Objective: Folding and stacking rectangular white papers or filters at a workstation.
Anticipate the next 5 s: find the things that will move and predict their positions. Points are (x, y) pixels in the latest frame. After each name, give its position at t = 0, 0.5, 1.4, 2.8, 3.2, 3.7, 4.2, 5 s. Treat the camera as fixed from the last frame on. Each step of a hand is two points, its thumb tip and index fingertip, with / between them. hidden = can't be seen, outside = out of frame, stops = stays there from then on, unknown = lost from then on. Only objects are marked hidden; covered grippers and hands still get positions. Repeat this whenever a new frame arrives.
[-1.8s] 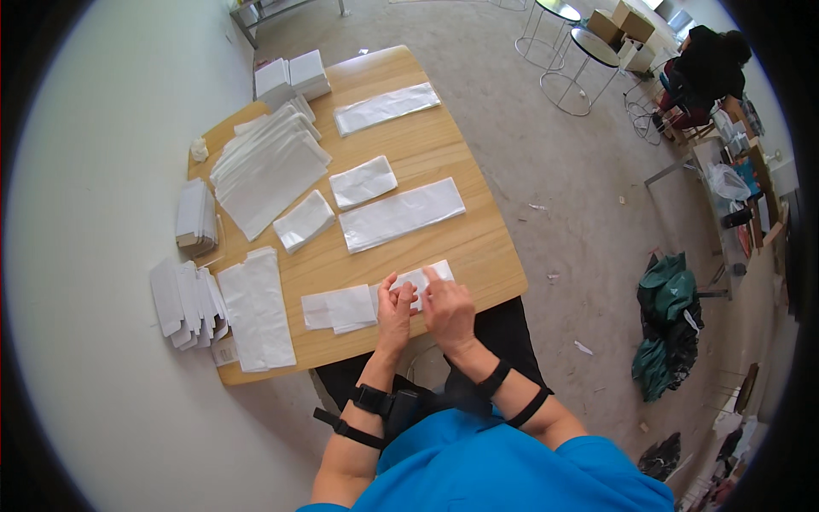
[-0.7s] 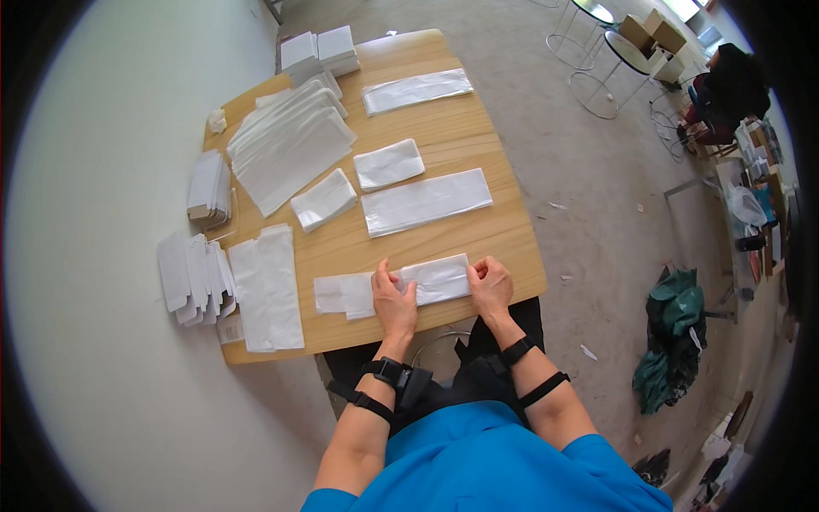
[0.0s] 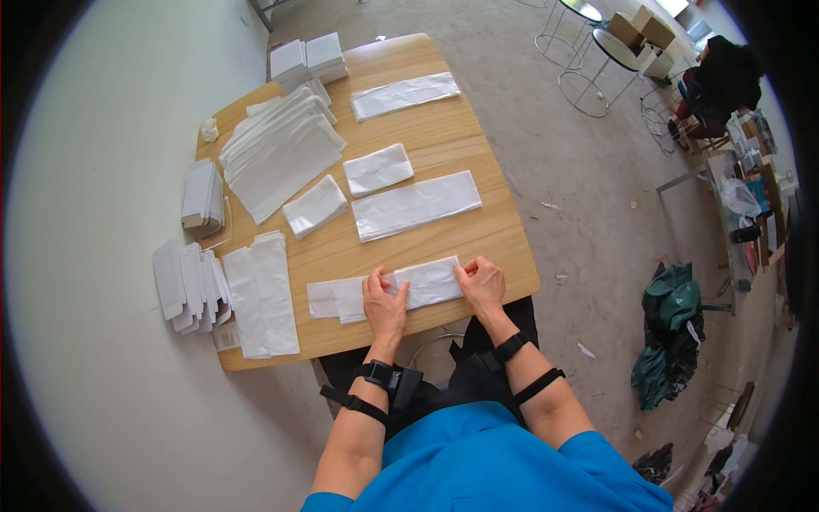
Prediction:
folded white paper strip: (399, 289) (399, 288) (387, 291) (446, 276) stops
left hand: (406, 286)/(383, 269) (405, 287)/(384, 270) (323, 300)/(304, 297) (412, 316)/(388, 280) (413, 322)/(393, 286) unknown
right hand: (458, 267)/(468, 274) (459, 265)/(469, 273) (450, 268)/(454, 273) (506, 251)/(507, 254) (510, 251)/(511, 254) (512, 250)/(516, 251) (519, 245)/(527, 242) (421, 287)/(416, 278)

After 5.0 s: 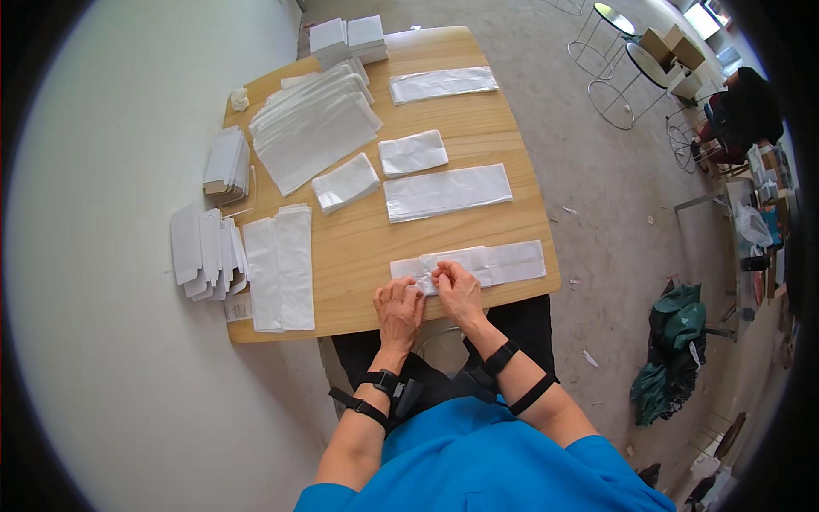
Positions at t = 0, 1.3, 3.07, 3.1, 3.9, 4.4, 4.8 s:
folded white paper strip: (470, 268) (485, 265) (504, 261) stops
long white paper strip: (447, 191) (447, 191) (450, 193) (451, 192) (419, 261) (414, 290) (416, 273)
left hand: (424, 299)/(418, 292) (439, 283)/(439, 270) (392, 229)/(390, 224) (393, 220)/(391, 217) (346, 277)/(355, 259) (350, 295)/(352, 296) (357, 274)/(359, 276)
right hand: (444, 274)/(439, 265) (476, 261)/(480, 268) (428, 202)/(433, 201) (429, 202)/(433, 201) (494, 243)/(486, 239) (484, 280)/(483, 281) (480, 265)/(481, 268)

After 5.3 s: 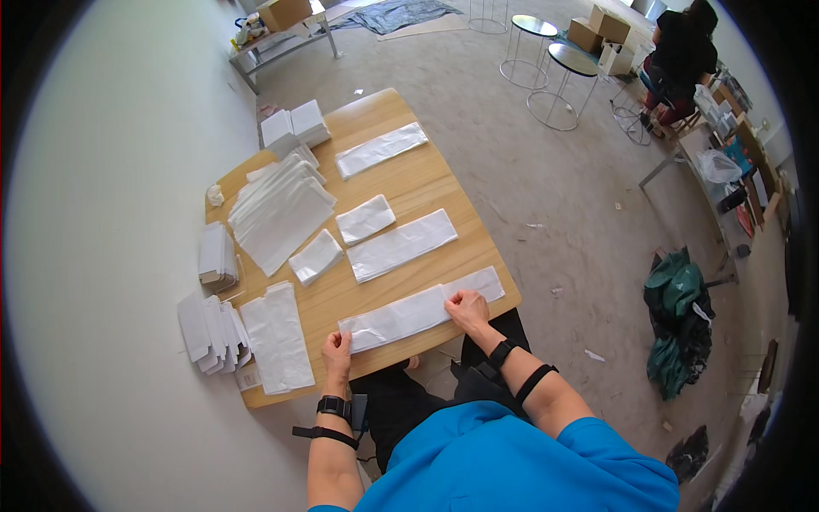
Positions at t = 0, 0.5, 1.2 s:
left hand: (348, 331)/(347, 335) (379, 323)/(374, 316) (436, 320)/(438, 311)

